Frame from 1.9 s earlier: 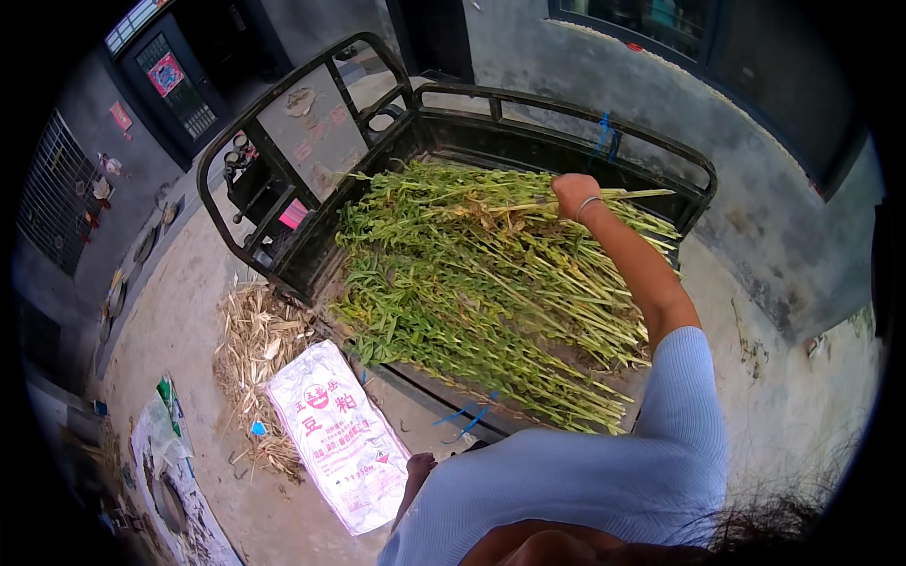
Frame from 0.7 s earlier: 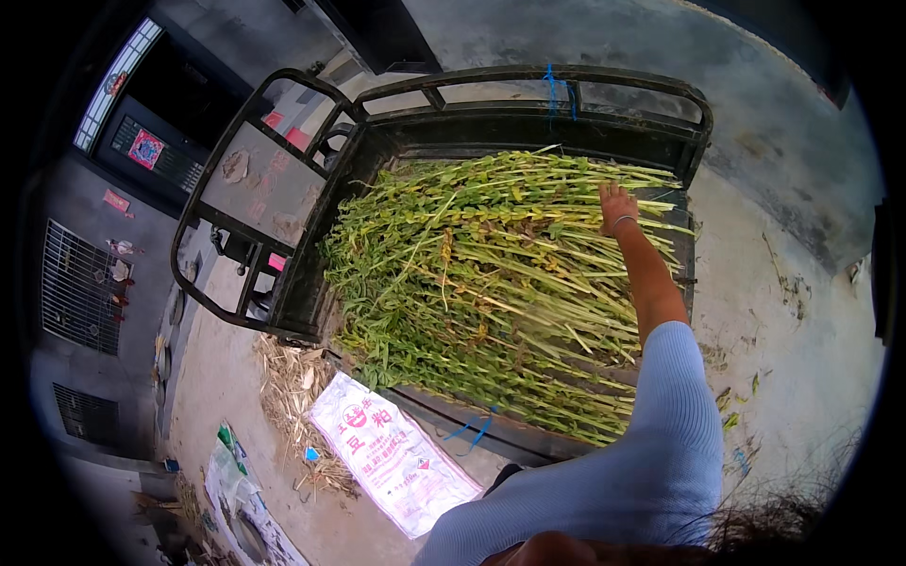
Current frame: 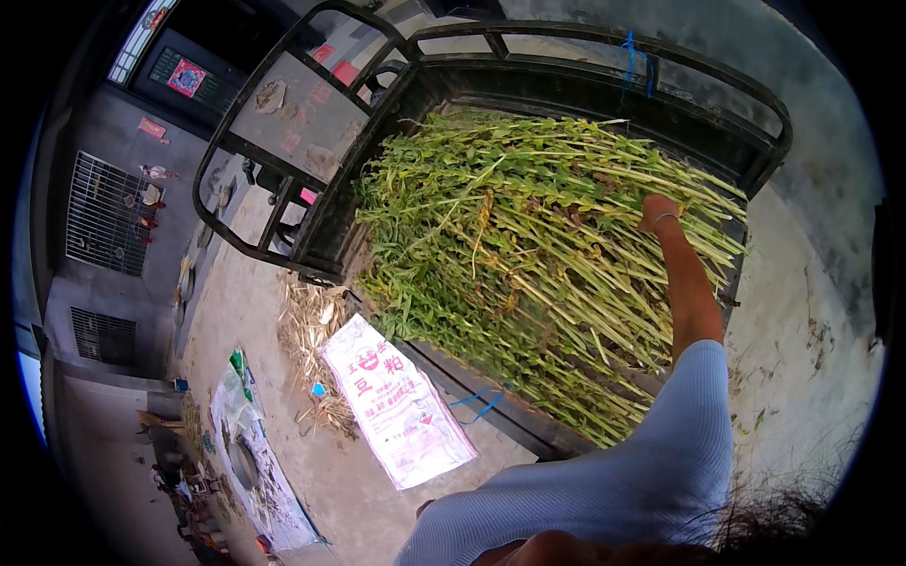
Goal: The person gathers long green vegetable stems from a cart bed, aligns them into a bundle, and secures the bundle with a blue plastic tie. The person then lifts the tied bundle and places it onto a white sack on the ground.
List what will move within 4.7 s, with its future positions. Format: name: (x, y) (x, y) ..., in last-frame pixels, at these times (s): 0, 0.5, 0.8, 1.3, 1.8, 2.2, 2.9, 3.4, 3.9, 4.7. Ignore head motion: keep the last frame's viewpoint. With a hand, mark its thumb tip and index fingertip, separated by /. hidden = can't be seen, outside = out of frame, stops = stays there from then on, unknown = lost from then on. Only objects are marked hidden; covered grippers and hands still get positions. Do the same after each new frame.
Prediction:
long green stem with pods: (566, 202) (537, 220) hidden hidden hidden hidden hidden hidden hidden hidden
small bunch of yellow-green stems: hidden hidden hidden hidden (505, 274) (542, 295) (512, 336) (509, 353) (501, 359) (481, 360)
left hand: (457, 457)/(460, 460) (452, 447)/(455, 451) (441, 457)/(445, 461) (440, 462)/(444, 467) (455, 462)/(453, 460) (452, 452)/(455, 451) (443, 464)/(446, 461) (546, 412)/(560, 419) (545, 413)/(556, 413) (517, 413)/(526, 425)
right hand: (642, 226)/(652, 218) (614, 272)/(626, 256) (633, 281)/(639, 256) (543, 327)/(548, 294) (553, 318)/(557, 313) (610, 351)/(610, 351) (550, 395)/(562, 398) (547, 403)/(558, 406) (549, 465)/(554, 459) (559, 419)/(562, 423)

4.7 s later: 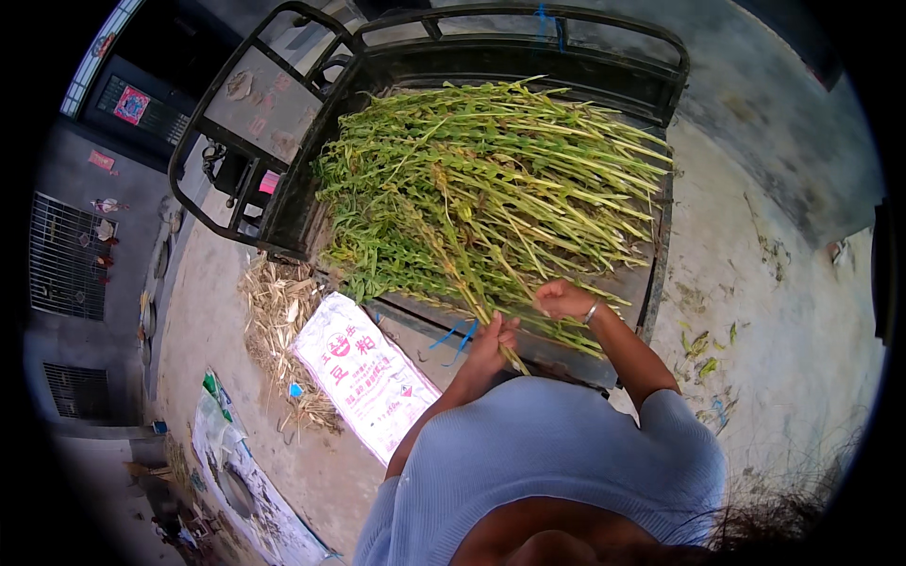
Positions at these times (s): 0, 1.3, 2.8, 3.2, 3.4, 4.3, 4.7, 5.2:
small bunch of yellow-green stems: (453, 266) (490, 311) hidden hidden hidden hidden hidden hidden
left hand: (495, 312)/(506, 322) (425, 287)/(457, 275) (431, 379)/(433, 384) (435, 380)/(434, 385) (435, 377)/(437, 381) (450, 294)/(460, 293) (443, 257)/(452, 257) (379, 295)/(379, 299)
right hand: (535, 305)/(539, 310) (594, 402)/(592, 389) (592, 310)/(600, 293) (528, 265)/(540, 245) (534, 264)/(547, 247) (491, 243)/(496, 253) (483, 278)/(488, 288) (511, 263)/(522, 268)

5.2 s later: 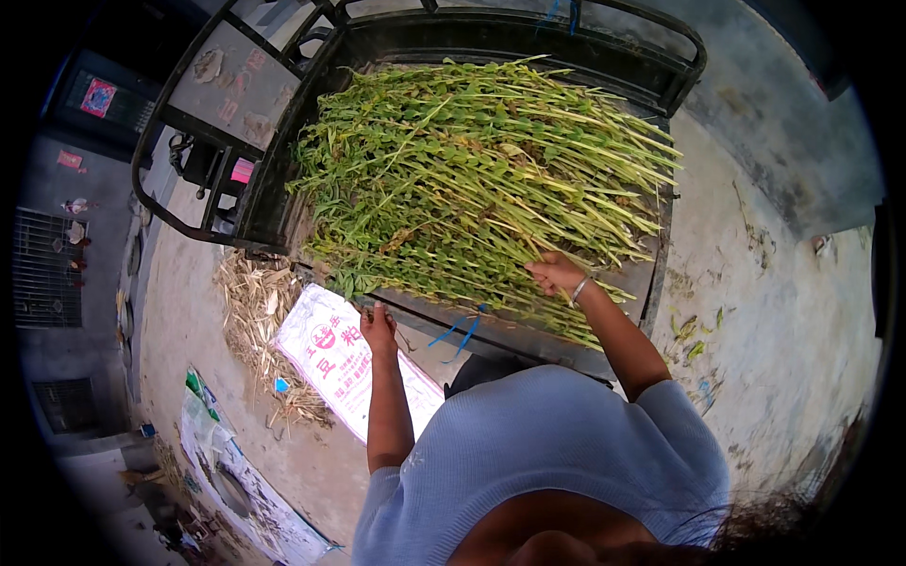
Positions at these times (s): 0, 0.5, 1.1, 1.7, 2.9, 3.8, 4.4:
clump of withered brown leaves: (399, 238) (400, 239) (458, 244) (487, 234) (474, 238) (481, 288) (487, 303)
left hand: (379, 299)/(379, 303) (401, 246)/(393, 248) (462, 237)/(451, 242) (489, 233)/(480, 239) (471, 227)/(466, 235) (491, 282)/(484, 275) (478, 277)/(482, 274)

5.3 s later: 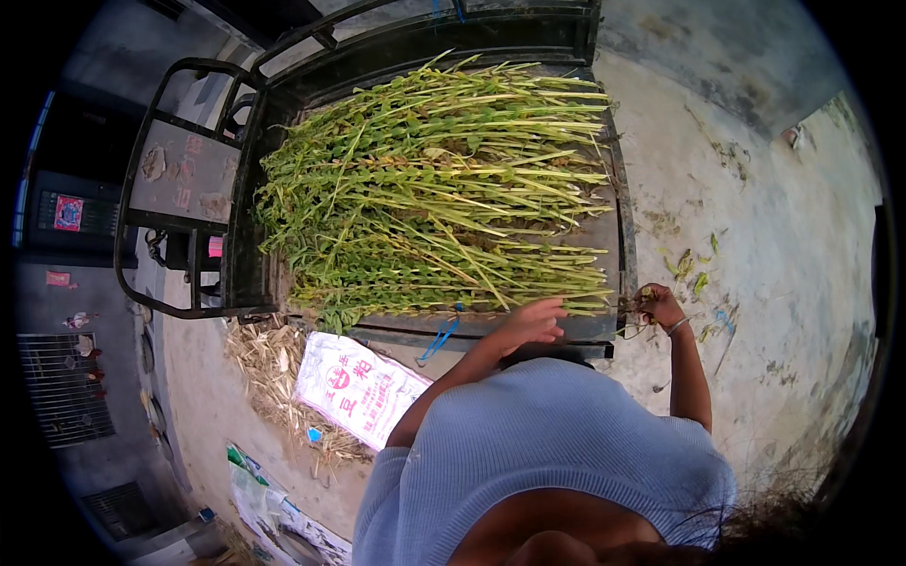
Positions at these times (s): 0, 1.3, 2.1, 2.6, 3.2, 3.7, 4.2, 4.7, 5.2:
bundle of long green leafy stems: (456, 248) (435, 252) (436, 268) (445, 268) (433, 268) (430, 258) (425, 260) (394, 263) (395, 261)
left hand: (552, 319)/(559, 301) (463, 298)/(471, 298) (462, 316)/(471, 320) (468, 305)/(484, 300) (464, 306)/(475, 310) (456, 314)/(467, 319) (465, 309)/(476, 313) (447, 312)/(454, 321) (445, 306)/(456, 312)
right hand: (643, 308)/(642, 299) (489, 297)/(492, 304) (497, 296)/(504, 289) (482, 307)/(487, 311) (487, 326)/(494, 315) (477, 264)/(484, 254) (480, 325)/(490, 326) (442, 223)/(451, 215) (462, 159)/(459, 173)

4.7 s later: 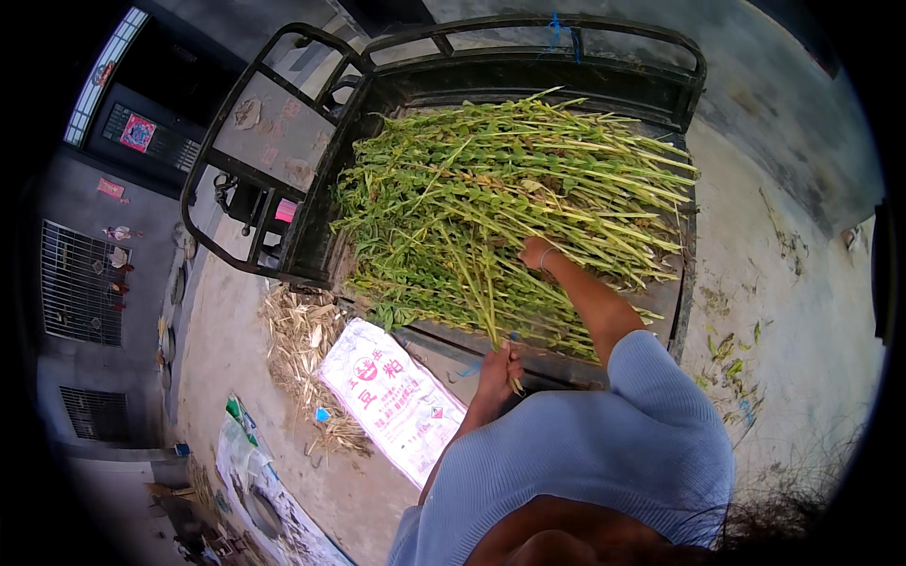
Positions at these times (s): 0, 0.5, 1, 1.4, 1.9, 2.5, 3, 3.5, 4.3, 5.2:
bundle of long green leafy stems: (470, 283) (472, 279) (488, 274) (486, 278) (483, 284) (494, 285) (501, 293) (508, 276) (461, 175) (500, 181)
left hand: (506, 341)/(511, 351) (506, 335)/(515, 343) (527, 325)/(534, 335) (533, 328)/(536, 329) (519, 333)/(526, 331) (533, 333)/(536, 340) (537, 340)/(548, 348) (572, 337)/(557, 345) (436, 222)/(489, 224) (324, 206)/(360, 180)
right hand: (518, 255)/(528, 250) (565, 203)/(560, 216) (549, 320)/(547, 330) (542, 327)/(552, 332) (518, 307)/(519, 319) (666, 325)/(672, 323) (557, 345)/(563, 346) (558, 323)/(554, 332) (548, 165)/(554, 146) (705, 254)/(692, 216)

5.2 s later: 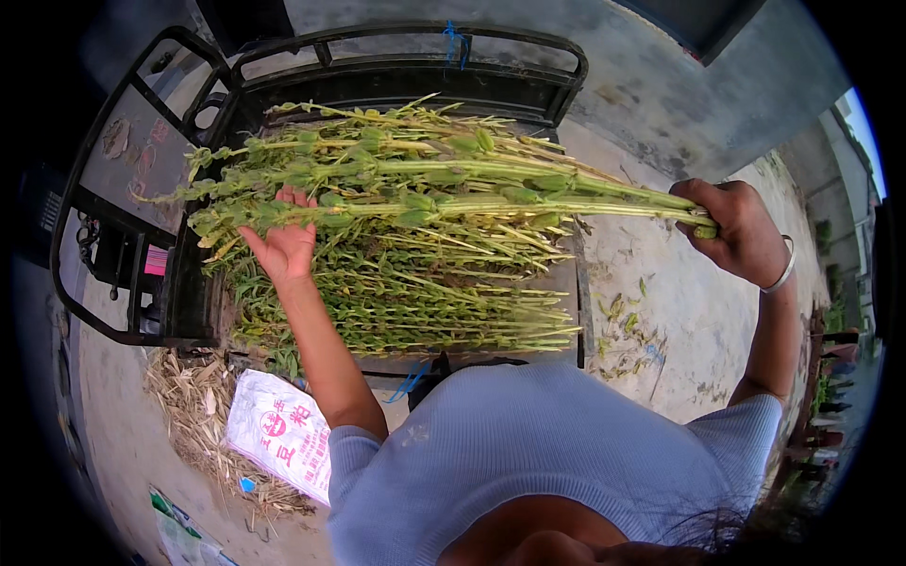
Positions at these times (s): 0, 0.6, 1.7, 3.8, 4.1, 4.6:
bundle of long green leafy stems: (432, 184) (322, 315) (427, 326) hidden hidden hidden
small dark leaf scrap: hidden hidden hidden (548, 267) (671, 324) hidden
left hand: (237, 226)/(272, 193) (170, 308)/(179, 280) (374, 393)/(375, 397) (427, 339)/(421, 334) (433, 329)/(430, 325) (435, 338)/(430, 330)
right hand: (692, 228)/(683, 202) (532, 314)/(509, 287) (545, 328)/(542, 324) (565, 276)/(562, 271) (617, 307)/(620, 300) (434, 292)/(437, 294)

